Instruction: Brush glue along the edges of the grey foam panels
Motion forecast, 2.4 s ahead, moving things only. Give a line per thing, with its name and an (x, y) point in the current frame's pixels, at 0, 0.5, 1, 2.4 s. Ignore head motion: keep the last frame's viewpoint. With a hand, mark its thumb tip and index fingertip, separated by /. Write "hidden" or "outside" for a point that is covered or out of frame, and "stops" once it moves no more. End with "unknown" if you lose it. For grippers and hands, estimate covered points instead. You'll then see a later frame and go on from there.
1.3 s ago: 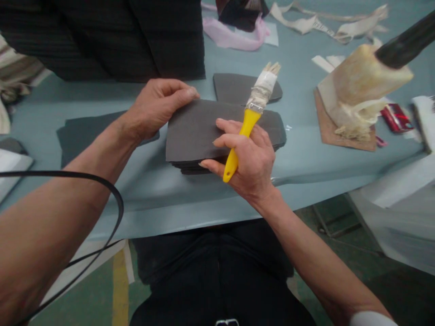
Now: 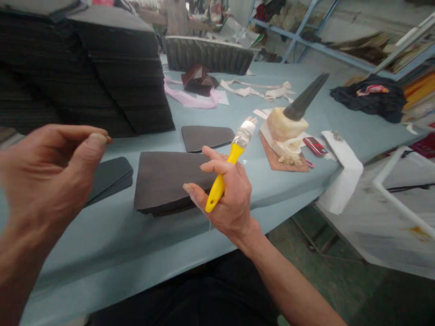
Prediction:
yellow-handled glue brush: (235, 156) (243, 159) (242, 167) (216, 215)
right hand: (184, 183)/(200, 171) (180, 182)/(192, 175) (181, 191)/(191, 186) (172, 251)/(171, 260)

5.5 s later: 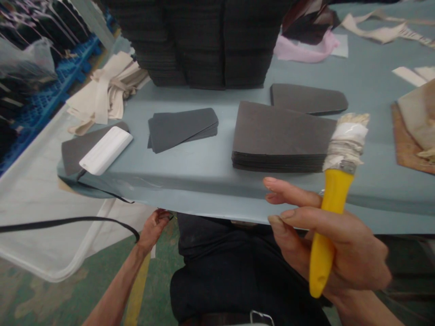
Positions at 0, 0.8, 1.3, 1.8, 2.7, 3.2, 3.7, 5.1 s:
yellow-handled glue brush: (338, 188) (346, 190) (366, 199) (349, 195) (282, 216) (264, 207) (260, 206) (272, 200)
left hand: (170, 213)/(168, 210) (148, 228)/(173, 225) (142, 278)/(172, 277) unknown
right hand: (267, 213)/(276, 227) (274, 214)/(281, 223) (282, 221)/(293, 235) (280, 217)/(287, 224) (246, 246)/(239, 258) (234, 232)/(232, 231) (242, 229)/(230, 228) (252, 216)/(243, 217)

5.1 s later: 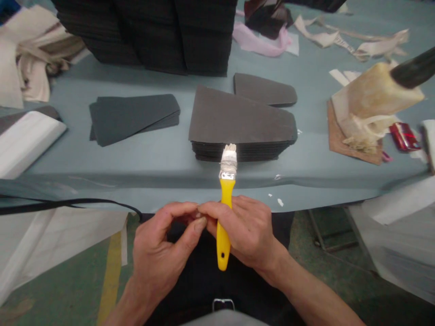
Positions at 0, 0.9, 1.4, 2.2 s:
yellow-handled glue brush: (227, 191) (226, 193) (223, 191) (217, 197)
left hand: (199, 217)/(198, 211) (191, 208)/(190, 219) (189, 212)/(189, 212) (185, 217)/(188, 212)
right hand: (206, 211)/(200, 212) (201, 213)/(195, 207) (197, 212)/(196, 212) (195, 218)/(192, 220)

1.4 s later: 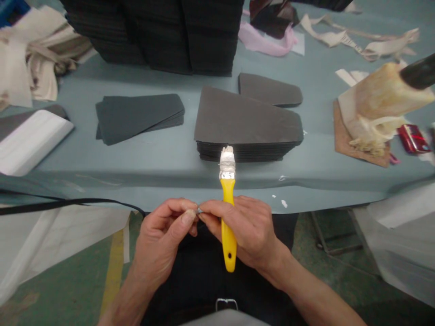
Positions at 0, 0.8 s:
right hand: (202, 212)/(201, 212) (200, 217)/(197, 219)

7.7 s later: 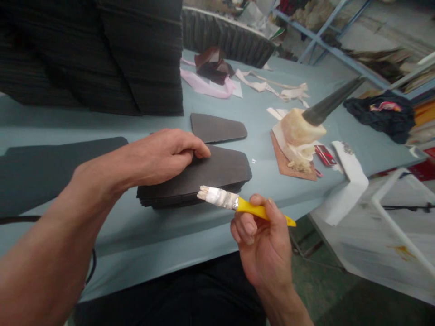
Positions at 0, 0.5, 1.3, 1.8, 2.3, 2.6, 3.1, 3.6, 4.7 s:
yellow-handled glue brush: (245, 206) (220, 214) (280, 185) (287, 188) (290, 184) (284, 178) (281, 172) (276, 164) (229, 161)
thin dark blue-grey panel: (48, 170) (48, 170) (48, 170) (48, 170) (48, 170) (48, 170) (48, 170) (48, 170) (73, 163)
left hand: (192, 156)/(209, 160) (184, 155)/(206, 159) (200, 165)/(209, 163) (213, 194)/(206, 165) (217, 195)/(206, 165) (213, 193)/(204, 166) (216, 188)/(208, 167) (210, 189)/(210, 169) (75, 184)/(73, 177)
right hand: (270, 194)/(250, 204) (244, 202)/(226, 214) (307, 185)/(286, 191) (313, 194)/(291, 192) (300, 196)/(288, 190) (286, 194)/(274, 185) (278, 191)/(271, 177) (261, 182)/(254, 172) (217, 176)/(212, 166)

